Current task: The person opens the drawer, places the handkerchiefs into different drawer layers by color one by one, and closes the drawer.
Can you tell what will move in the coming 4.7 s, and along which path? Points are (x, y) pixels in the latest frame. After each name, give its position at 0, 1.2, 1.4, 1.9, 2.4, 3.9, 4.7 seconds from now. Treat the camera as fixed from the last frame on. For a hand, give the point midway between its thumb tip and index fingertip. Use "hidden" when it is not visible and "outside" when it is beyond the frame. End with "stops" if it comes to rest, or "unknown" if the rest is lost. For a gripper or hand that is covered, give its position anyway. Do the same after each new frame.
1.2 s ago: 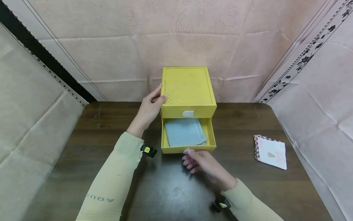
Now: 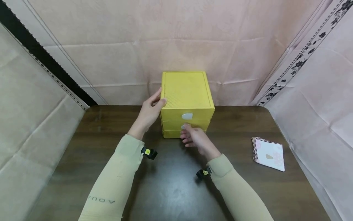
yellow drawer with white tab: (180, 134) (180, 134) (185, 133) (185, 134) (185, 135) (185, 150) (185, 149)
right hand: (181, 129) (182, 137) (181, 137) (180, 137) (181, 141) (181, 170) (186, 174)

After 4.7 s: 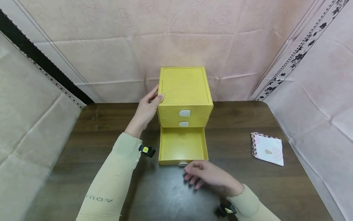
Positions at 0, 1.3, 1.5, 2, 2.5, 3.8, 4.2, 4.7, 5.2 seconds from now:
white handkerchief with checkered border: (268, 149) (268, 149) (265, 148) (266, 148) (266, 148) (260, 148) (254, 145) (232, 142) (187, 142)
right hand: (184, 172) (257, 139) (267, 139) (273, 143) (273, 146) (269, 143) (258, 138) (237, 133) (191, 135)

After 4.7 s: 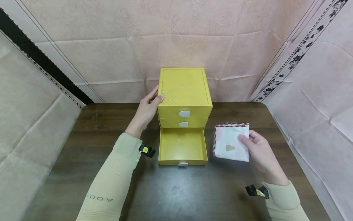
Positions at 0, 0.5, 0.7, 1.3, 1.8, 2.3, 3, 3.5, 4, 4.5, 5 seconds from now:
white handkerchief with checkered border: (232, 142) (187, 142) (178, 146) (175, 145) (179, 146) stops
right hand: (236, 134) (191, 135) (181, 138) (178, 138) (186, 140) (187, 139) (190, 137) (189, 142) (183, 158) (178, 174) (180, 169)

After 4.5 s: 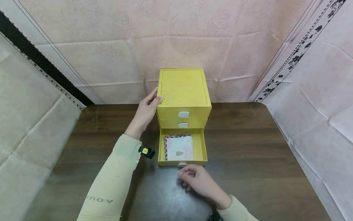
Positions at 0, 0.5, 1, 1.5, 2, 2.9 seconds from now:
yellow drawer with white tab: (182, 148) (182, 148) (182, 147) (183, 143) (182, 140) (182, 132)
white handkerchief with checkered border: (179, 148) (179, 148) (179, 148) (179, 139) (178, 135) hidden
right hand: (177, 175) (180, 170) (181, 167) (181, 156) (180, 150) (180, 136)

